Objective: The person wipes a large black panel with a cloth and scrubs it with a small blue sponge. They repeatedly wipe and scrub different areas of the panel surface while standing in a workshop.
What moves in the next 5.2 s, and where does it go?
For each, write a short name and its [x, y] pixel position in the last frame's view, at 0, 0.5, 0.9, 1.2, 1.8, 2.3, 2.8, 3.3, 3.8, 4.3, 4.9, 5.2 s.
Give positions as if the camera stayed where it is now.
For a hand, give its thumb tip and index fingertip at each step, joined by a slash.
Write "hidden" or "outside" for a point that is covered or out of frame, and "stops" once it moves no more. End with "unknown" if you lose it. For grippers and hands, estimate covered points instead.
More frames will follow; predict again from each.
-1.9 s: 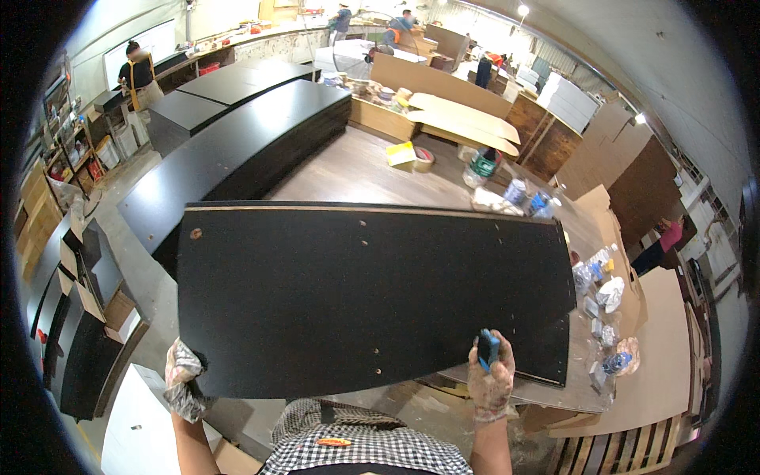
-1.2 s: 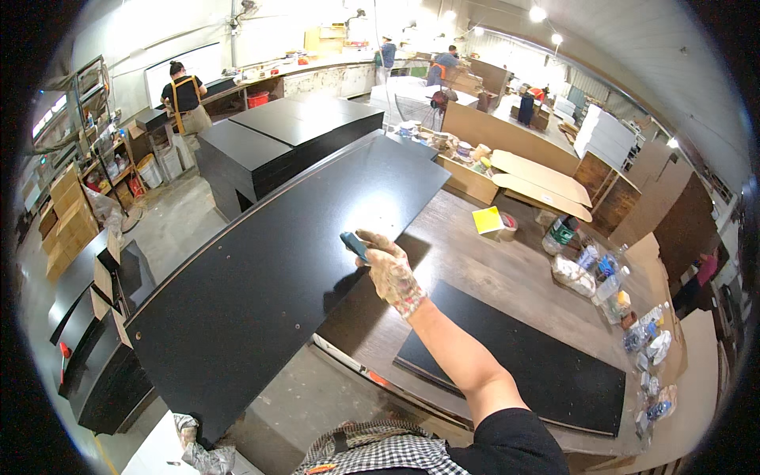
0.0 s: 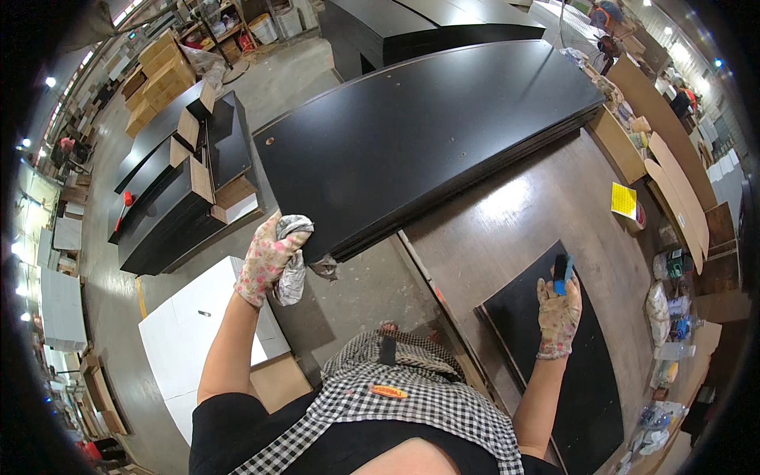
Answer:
long black panel: [427, 121] [428, 103] [698, 376] stops
stained white cloth: [292, 255] [292, 245] [223, 212] [459, 349] [555, 424] outside outside [587, 470] outside outside outside outside
small blue sponge: [562, 273] [556, 335] [574, 399] [570, 412] [573, 460] outside [601, 469] [601, 463] outside outside outside outside
clear plastic bottle top with blue cap and handle: outside outside outside outside outside outside outside [625, 466] [621, 457] stops
left hand: [302, 230]/[300, 223] [308, 207]/[301, 203] [236, 180]/[224, 151] [459, 359]/[477, 313] [574, 425]/[571, 423] outside/[592, 473] [596, 474]/[597, 469] [598, 466]/[599, 459] outside outside outside outside
right hand: [569, 278]/[565, 266] [563, 342]/[562, 328] [578, 404]/[578, 392] [570, 422]/[574, 408] [569, 467]/[577, 459] outside outside [626, 466]/[637, 464] outside outside outside outside

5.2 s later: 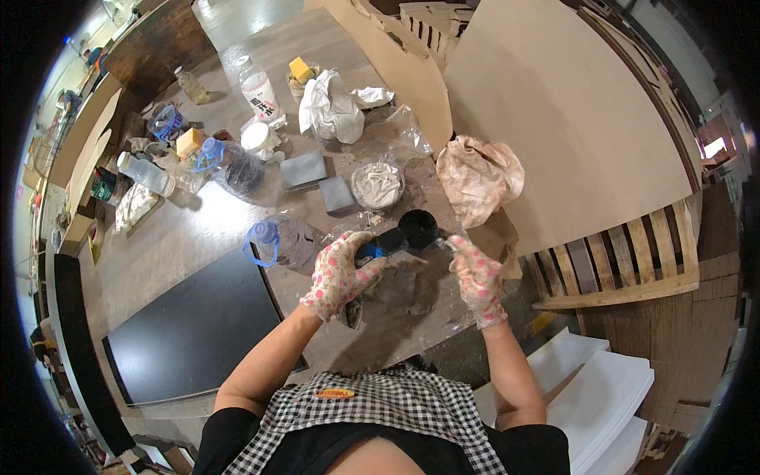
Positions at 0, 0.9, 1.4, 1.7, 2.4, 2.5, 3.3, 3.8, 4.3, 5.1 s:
stained white cloth: [353, 309] [363, 301] [370, 299] [370, 301] [374, 307] [375, 313] [295, 372] [311, 368] [302, 376] [170, 353]
small blue sponge: [384, 243] [389, 242] [386, 240] [388, 244] [389, 244] [393, 249] [289, 327] [307, 323] [289, 334] [272, 322]
clear plastic bottle top with blue cap and handle: [281, 242] [281, 242] [281, 242] [281, 242] [281, 242] [281, 242] [276, 243] [448, 215] [411, 242] [407, 238]
small metal spatula: [442, 243] [433, 247] [431, 250] [423, 250] [424, 249] [436, 244] [416, 245] hidden hidden hidden
left hand: [380, 262]/[370, 236] [386, 261]/[374, 238] [387, 258]/[374, 237] [386, 262]/[376, 240] [390, 263]/[380, 244] [388, 271]/[377, 251] [291, 343]/[284, 326] [301, 341]/[301, 321] [288, 351]/[287, 330] [162, 326]/[158, 313]
right hand: [457, 257]/[452, 236] [451, 251]/[441, 245] [447, 254]/[439, 244] [450, 248]/[440, 242] [447, 256]/[439, 245] [455, 253]/[448, 242] [270, 239]/[255, 210] [470, 198]/[478, 162] [403, 245]/[407, 210] [267, 332]/[271, 315]

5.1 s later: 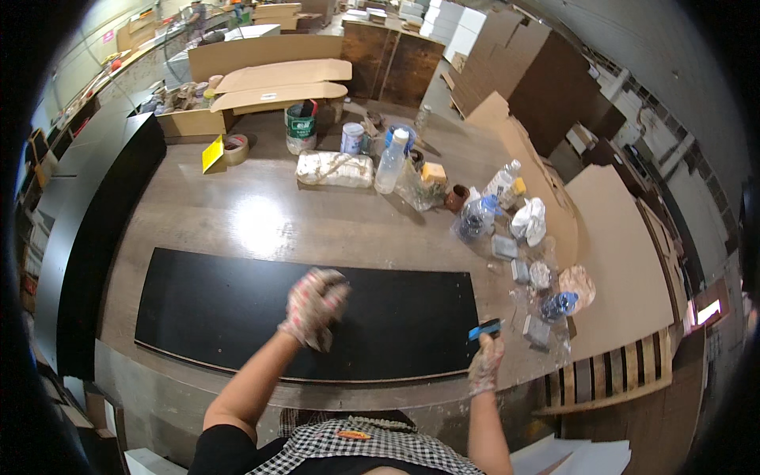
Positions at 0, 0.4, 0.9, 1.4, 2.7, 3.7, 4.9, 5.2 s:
long black panel: [309, 323] [321, 329] [332, 368] [317, 372] [278, 358] [316, 365] [324, 357] [324, 357]
stained white cloth: [323, 327] [286, 300] [290, 320] [370, 337] [127, 361] [170, 360] [360, 331] [362, 332]
small blue sponge: [484, 329] [479, 347] [480, 388] [486, 384] [514, 361] [501, 371] [468, 362] [465, 312]
left hand: [344, 295]/[339, 280] [293, 280]/[289, 269] [287, 299]/[284, 285] [399, 357]/[408, 326] [107, 328]/[105, 323] [179, 356]/[166, 339] [352, 330]/[355, 307] [352, 331]/[359, 308]
right hand: [480, 335]/[479, 325] [478, 350]/[479, 341] [475, 394]/[482, 382] [482, 389]/[490, 376] [509, 361]/[516, 360] [495, 374]/[501, 370] [465, 372]/[477, 357] [463, 320]/[471, 309]

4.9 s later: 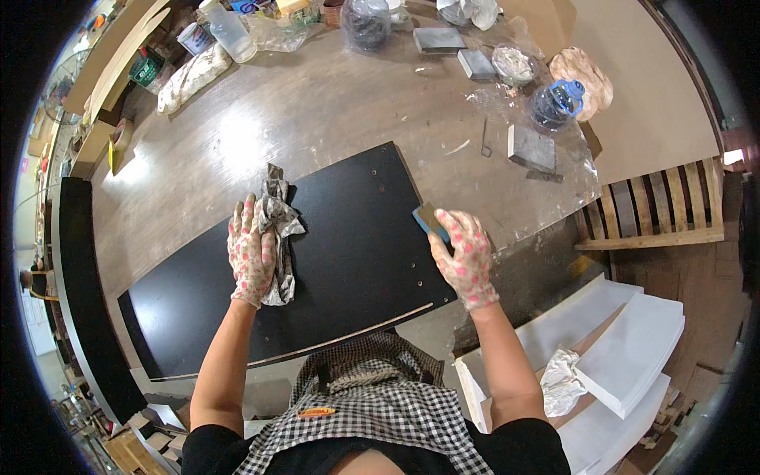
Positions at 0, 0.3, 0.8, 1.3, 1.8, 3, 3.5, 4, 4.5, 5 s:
stained white cloth: [278, 228] [278, 229] [278, 226] [485, 285] [397, 168] [361, 359] [287, 373] [293, 389] [278, 392] [239, 411]
small blue sponge: [430, 222] [403, 148] [473, 323] [517, 332] [532, 338] [396, 331] [372, 341] [431, 314] [292, 360] [179, 381]
left hand: [267, 233]/[259, 204] [266, 234]/[261, 203] [273, 228]/[265, 197] [464, 301]/[487, 270] [409, 195]/[395, 151] [346, 369]/[356, 350] [278, 379]/[283, 365] [282, 395]/[287, 380] [267, 401]/[271, 386] [235, 401]/[236, 387]
right hand: [433, 237]/[440, 212] [405, 160]/[413, 141] [474, 326]/[480, 302] [514, 349]/[526, 333] [534, 352]/[540, 338] [390, 344]/[405, 329] [362, 350]/[377, 338] [419, 322]/[438, 313] [289, 369]/[290, 360] [187, 389]/[174, 376]

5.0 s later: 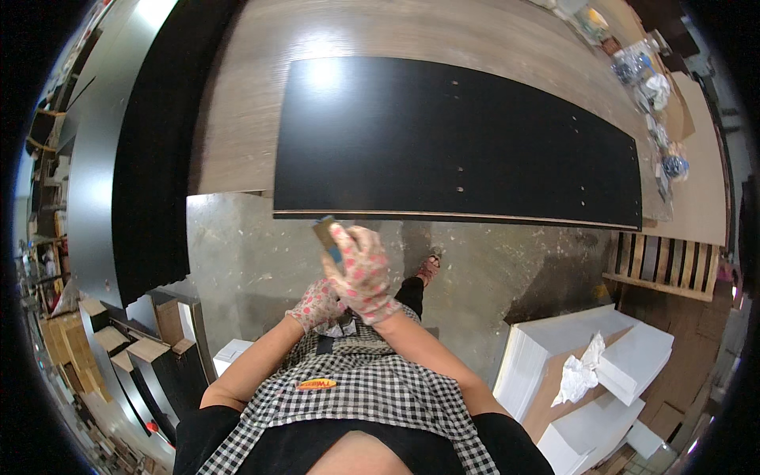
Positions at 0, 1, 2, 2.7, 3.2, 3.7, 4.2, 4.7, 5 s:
stained white cloth: [344, 318] [346, 296] [539, 275] [524, 272] [407, 294] [415, 293] [523, 171] [609, 227] [582, 224]
small blue sponge: [329, 236] [354, 224] [636, 241] [608, 224] [390, 201] [408, 200] [611, 135] [603, 134] [603, 134]
left hand: [348, 301]/[351, 282] [346, 288]/[351, 271] [525, 285]/[538, 264] [507, 286]/[521, 261] [402, 304]/[403, 272] [411, 302]/[410, 270] [521, 213]/[525, 173] [616, 247]/[625, 234] [566, 246]/[581, 225]
right hand: [325, 257]/[335, 224] [367, 249]/[368, 223] [629, 247]/[638, 237] [612, 237]/[613, 225] [415, 212]/[399, 200] [438, 206]/[425, 200] [615, 147]/[612, 135] [610, 139]/[602, 129] [609, 140]/[604, 131]

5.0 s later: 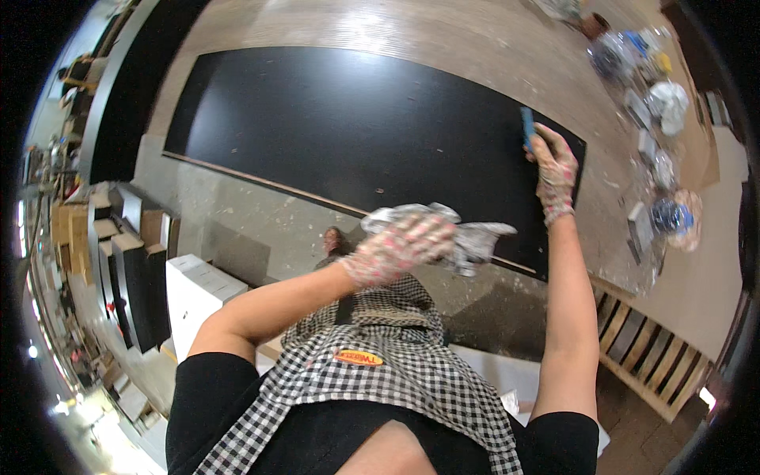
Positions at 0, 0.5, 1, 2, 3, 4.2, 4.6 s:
long black panel: [392, 142] [392, 142] [392, 142] [392, 142] [351, 126] [302, 120] [302, 120]
stained white cloth: [451, 237] [237, 163] [176, 167] [317, 170] [237, 162] [230, 134] [226, 131]
small blue sponge: [527, 128] [572, 143] [588, 149] [565, 139] [457, 85] [320, 54] [222, 54]
left hand: [415, 255]/[446, 238] [222, 179]/[223, 158] [194, 153]/[197, 137] [334, 212]/[332, 164] [242, 183]/[238, 147] [228, 151]/[234, 117] [220, 146]/[233, 120]
right hand: [533, 136]/[535, 126] [574, 146]/[573, 142] [590, 150]/[589, 150] [569, 141]/[568, 137] [462, 98]/[465, 85] [321, 61]/[322, 48] [232, 63]/[233, 51]

